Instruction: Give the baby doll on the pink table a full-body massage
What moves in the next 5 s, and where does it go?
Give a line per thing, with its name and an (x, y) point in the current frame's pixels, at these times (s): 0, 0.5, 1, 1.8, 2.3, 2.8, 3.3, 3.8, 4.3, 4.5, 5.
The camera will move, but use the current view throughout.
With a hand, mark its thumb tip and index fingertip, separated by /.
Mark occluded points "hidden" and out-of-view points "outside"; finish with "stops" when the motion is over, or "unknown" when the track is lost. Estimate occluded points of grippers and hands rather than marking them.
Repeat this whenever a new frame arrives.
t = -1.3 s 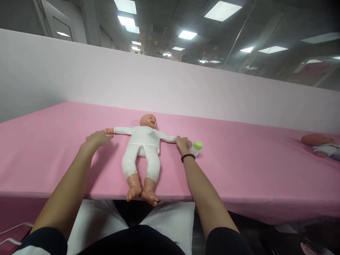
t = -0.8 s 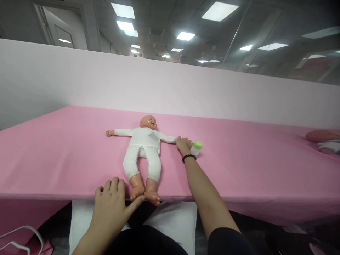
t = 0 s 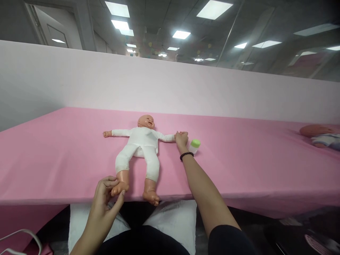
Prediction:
left hand: (121, 190)/(116, 184) (107, 180)/(103, 171) (108, 161)/(102, 153) (133, 145)/(132, 139) (106, 185)/(104, 173) (110, 167)/(107, 153) (136, 146)/(139, 138) (111, 173)/(108, 160) (111, 186)/(109, 175) (116, 166)/(113, 154) (139, 145)/(142, 138)
right hand: (178, 133)/(180, 133) (177, 133)/(181, 133) (178, 129)/(179, 127) (149, 132)/(145, 126) (176, 133)/(178, 130) (175, 123)/(178, 119) (147, 137)/(142, 133) (175, 122)/(178, 120) (178, 131)/(179, 130) (175, 122)/(178, 119) (148, 138)/(144, 133)

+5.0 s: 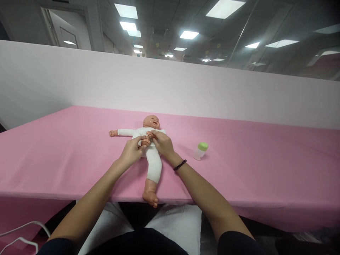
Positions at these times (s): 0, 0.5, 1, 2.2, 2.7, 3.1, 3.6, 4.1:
left hand: (145, 145)/(148, 138) (119, 175)/(117, 161) (118, 183)/(115, 170) (117, 181)/(113, 168) (119, 169)/(116, 157) (142, 147)/(145, 141) (118, 173)/(116, 162) (118, 185)/(115, 173)
right hand: (154, 138)/(149, 133) (184, 127)/(186, 125) (184, 129)/(186, 130) (184, 125)/(185, 125) (183, 124)/(186, 121) (152, 138)/(147, 134) (181, 121)/(185, 119) (187, 128)/(187, 129)

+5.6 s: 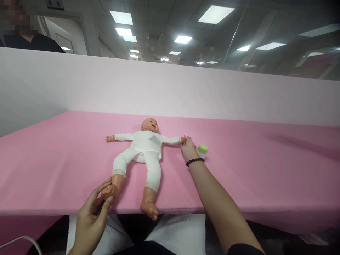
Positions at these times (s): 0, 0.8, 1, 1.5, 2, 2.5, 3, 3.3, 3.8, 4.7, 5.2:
left hand: (112, 194)/(110, 181) (142, 150)/(144, 144) (131, 154)/(130, 146) (111, 206)/(110, 191) (112, 150)/(113, 144) (113, 136)/(112, 139) (116, 127)/(110, 125) (137, 134)/(137, 129) (122, 126)/(119, 122) (133, 131)/(132, 126) (129, 130)/(127, 126)
right hand: (184, 134)/(185, 134) (153, 139)/(148, 135) (166, 129)/(167, 123) (181, 138)/(183, 139) (171, 136)/(186, 127) (141, 209)/(151, 202) (169, 189)/(170, 176) (154, 157)/(146, 148) (163, 173)/(160, 159) (158, 163)/(154, 152) (161, 172)/(158, 157)

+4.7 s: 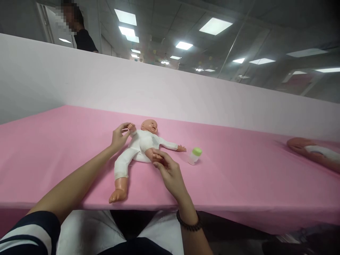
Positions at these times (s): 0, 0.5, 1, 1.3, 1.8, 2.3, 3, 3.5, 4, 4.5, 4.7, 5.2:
right hand: (156, 162)/(153, 151) (159, 170)/(157, 157) (163, 199)/(161, 186) (159, 167)/(157, 155) (156, 162)/(154, 150) (160, 202)/(159, 188) (152, 159)/(152, 149) (159, 209)/(159, 193) (152, 161)/(150, 150) (163, 177)/(162, 165) (164, 198)/(161, 184) (150, 164)/(145, 153)

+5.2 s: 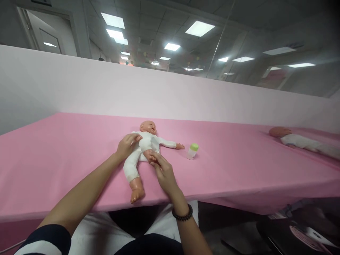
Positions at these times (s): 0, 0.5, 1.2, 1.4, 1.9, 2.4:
left hand: (136, 140)/(139, 136) (123, 134)/(121, 131) (132, 137)/(132, 133) (139, 143)/(142, 141) (118, 133)/(114, 132) (114, 140)/(107, 136)
right hand: (154, 163)/(149, 153) (163, 182)/(159, 170) (161, 168)/(157, 157) (154, 157)/(151, 149) (167, 182)/(164, 169) (166, 200)/(160, 188)

